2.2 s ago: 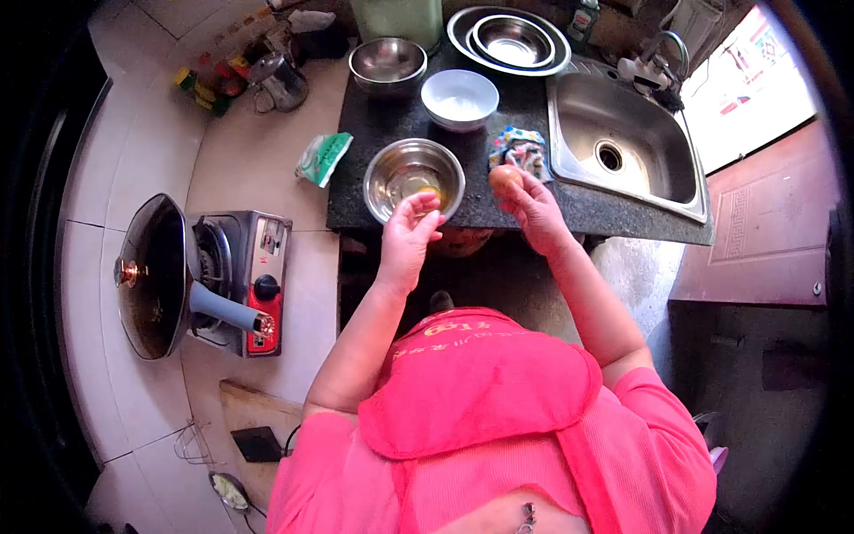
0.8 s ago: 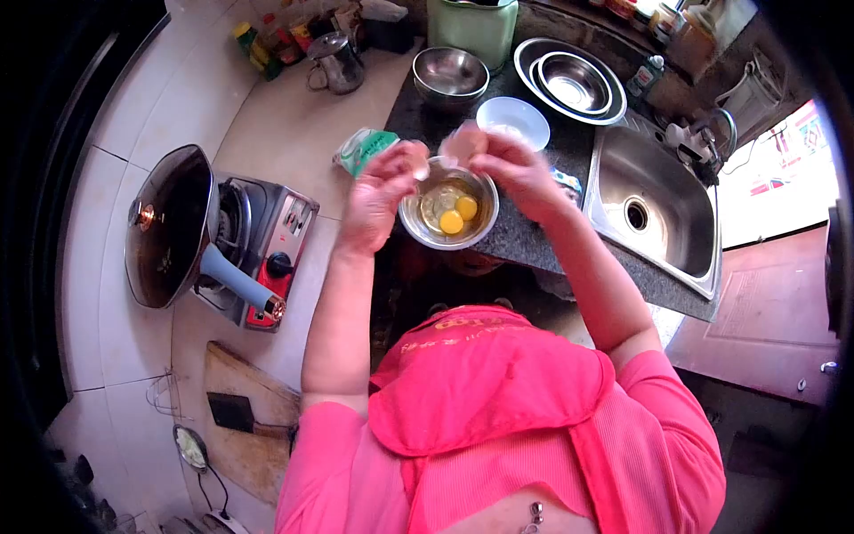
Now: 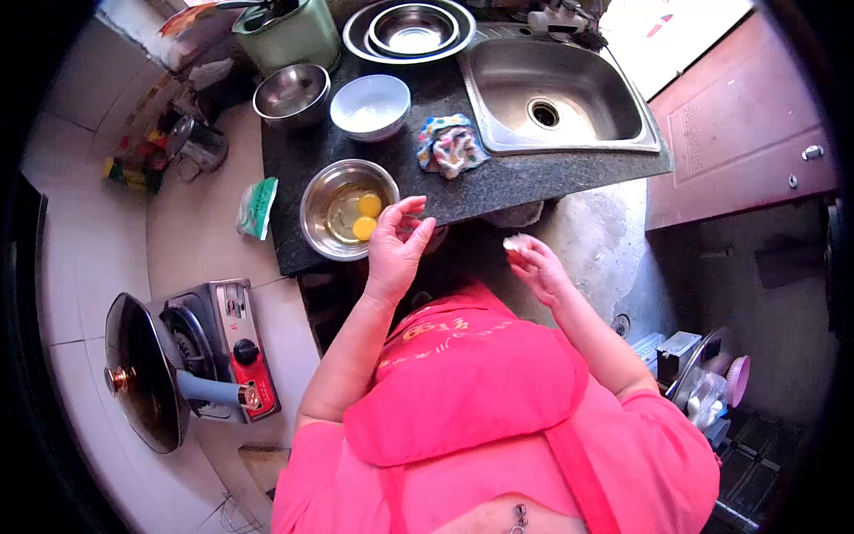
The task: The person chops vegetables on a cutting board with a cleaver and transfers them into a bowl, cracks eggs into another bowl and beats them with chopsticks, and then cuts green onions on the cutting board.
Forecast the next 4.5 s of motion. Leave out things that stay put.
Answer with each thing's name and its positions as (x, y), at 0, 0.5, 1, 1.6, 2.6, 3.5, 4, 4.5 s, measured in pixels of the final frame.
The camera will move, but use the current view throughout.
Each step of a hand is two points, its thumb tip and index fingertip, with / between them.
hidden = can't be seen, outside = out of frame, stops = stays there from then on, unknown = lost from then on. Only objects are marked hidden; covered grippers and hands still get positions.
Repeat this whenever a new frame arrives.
left hand: (434, 222)/(425, 198) (470, 172)/(468, 169) (568, 63)/(574, 81) (556, 74)/(560, 76) (583, 68)/(583, 70) (599, 95)/(595, 89) (430, 230)/(428, 225) (529, 138)/(530, 123)
right hand: (522, 248)/(519, 236) (615, 198)/(609, 203) (584, 14)/(575, 18) (570, 71)/(564, 68) (598, 24)/(595, 12) (616, 88)/(605, 81) (567, 76)/(554, 70) (478, 27)/(470, 28)

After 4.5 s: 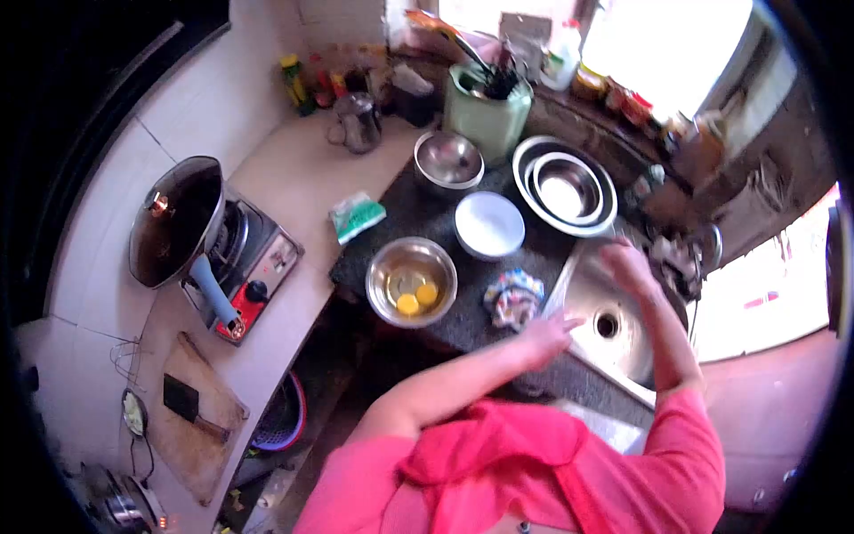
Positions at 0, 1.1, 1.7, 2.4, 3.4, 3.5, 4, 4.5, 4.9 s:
steel mixing bowl: (411, 282) (404, 281) (301, 444) outside (163, 512) (161, 511) (158, 505) stops
pair of dark chopsticks: hidden (595, 98) (391, 485) (218, 518) (158, 491) (167, 498) (156, 489) (159, 497) (165, 489)
left hand: (566, 346)/(578, 336) (399, 319)/(390, 308) (312, 476)/(304, 465) outside (174, 529)/(171, 523) (171, 527)/(169, 520) (166, 521)/(163, 515) stops
right hand: (607, 234)/(602, 229) (591, 92)/(585, 83) (389, 475)/(381, 475) (207, 508)/(217, 514) (156, 488)/(162, 492) (155, 486)/(161, 490) (154, 487)/(158, 489) (151, 491)/(156, 492) (157, 479)/(161, 483)

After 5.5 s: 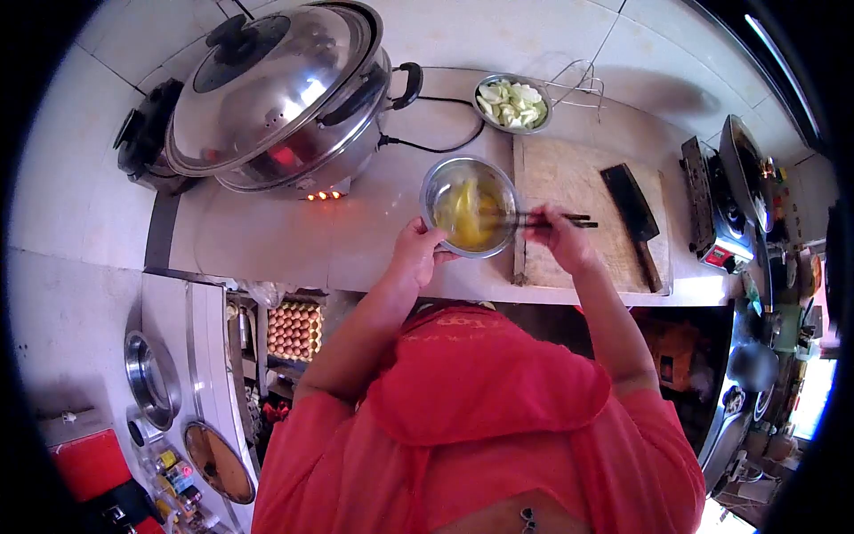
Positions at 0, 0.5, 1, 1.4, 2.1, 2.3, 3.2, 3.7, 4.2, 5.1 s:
pair of dark chopsticks: (538, 220) (549, 194) (542, 220) (540, 223) (535, 212) (547, 232) (543, 229) (547, 201) (534, 223) (512, 216)
left hand: (445, 232)/(444, 221) (444, 237)/(443, 224) (442, 236)/(441, 225) (446, 233)/(445, 222) (441, 232)/(440, 221) (442, 229)/(441, 219) (446, 231)/(447, 220) (443, 232)/(444, 223) (443, 230)/(444, 219) (251, 24)/(248, 11)
right hand: (553, 205)/(537, 210) (560, 195)/(546, 198) (566, 198)/(550, 204) (561, 202)/(546, 206) (549, 198)/(535, 205) (545, 236)/(539, 233) (565, 206)/(551, 212) (564, 201)/(552, 206) (550, 202)/(538, 211) (530, 218)/(520, 213)

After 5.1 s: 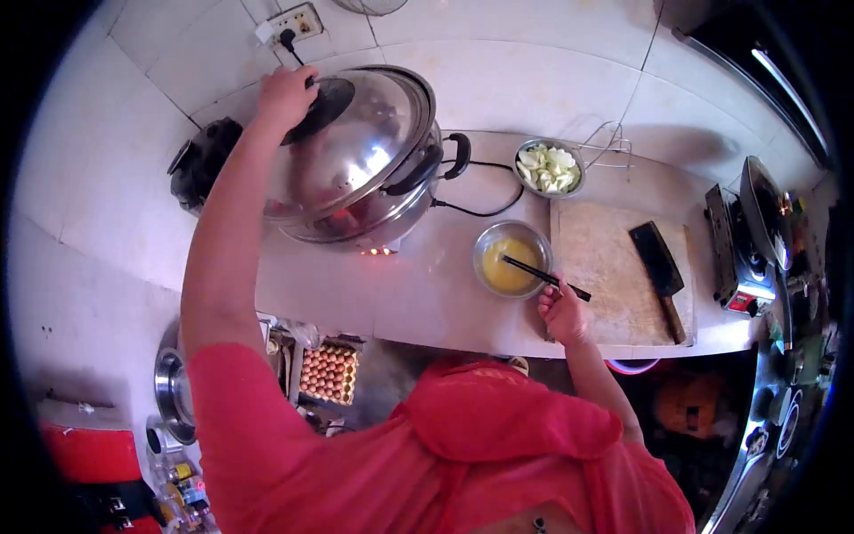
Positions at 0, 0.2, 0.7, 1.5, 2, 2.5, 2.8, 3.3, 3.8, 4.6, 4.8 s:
steel mixing bowl: (512, 259) (512, 259) (512, 259) (512, 259) (510, 263) (510, 264) (509, 263) (512, 265) (515, 262) (495, 250) (495, 250)
pair of dark chopsticks: (547, 278) (546, 276) (545, 279) (557, 285) (572, 272) (565, 278) (569, 272) (567, 285) (556, 284) (535, 256) (535, 256)
left hand: (316, 86)/(312, 71) (322, 84)/(318, 74) (312, 88)/(310, 75) (475, 281)/(473, 280) (484, 280)/(484, 276) (482, 280)/(482, 274) (481, 279)/(480, 274) (484, 279)/(483, 275) (486, 282)/(488, 274) (510, 316)/(509, 315) (576, 359)/(576, 357)
right hand: (564, 280)/(555, 275) (564, 278)/(557, 274) (572, 277)/(557, 278) (584, 270)/(574, 273) (599, 264)/(587, 268) (594, 266)/(582, 270) (598, 264)/(586, 267) (603, 267)/(591, 270) (574, 280)/(562, 283) (566, 375)/(562, 371) (583, 392)/(577, 388)

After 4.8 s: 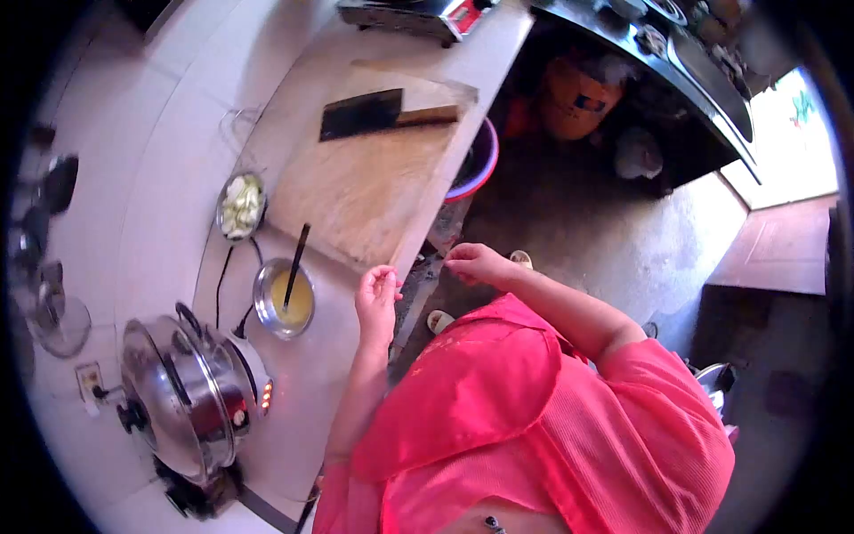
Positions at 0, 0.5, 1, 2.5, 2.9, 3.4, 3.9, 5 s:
green onion: hidden hidden hidden (450, 76) (353, 132) (355, 156) (348, 158) (324, 134)
cleaver with wooden handle: (380, 115) (380, 115) (380, 115) (380, 115) (380, 115) (380, 106) (386, 112) (396, 85)
left hand: (392, 273)/(392, 269) (471, 181)/(471, 179) (431, 164)/(422, 174) (500, 90)/(485, 71) (375, 139)/(349, 122) (362, 172)/(351, 161) (363, 173)/(335, 162) (345, 142)/(327, 140)
right hand: (447, 264)/(445, 266) (577, 228)/(573, 229) (588, 280)/(584, 283) (587, 195)/(584, 196) (478, 115)/(475, 114) (433, 105)/(408, 86) (439, 89)/(425, 78) (443, 90)/(435, 81)

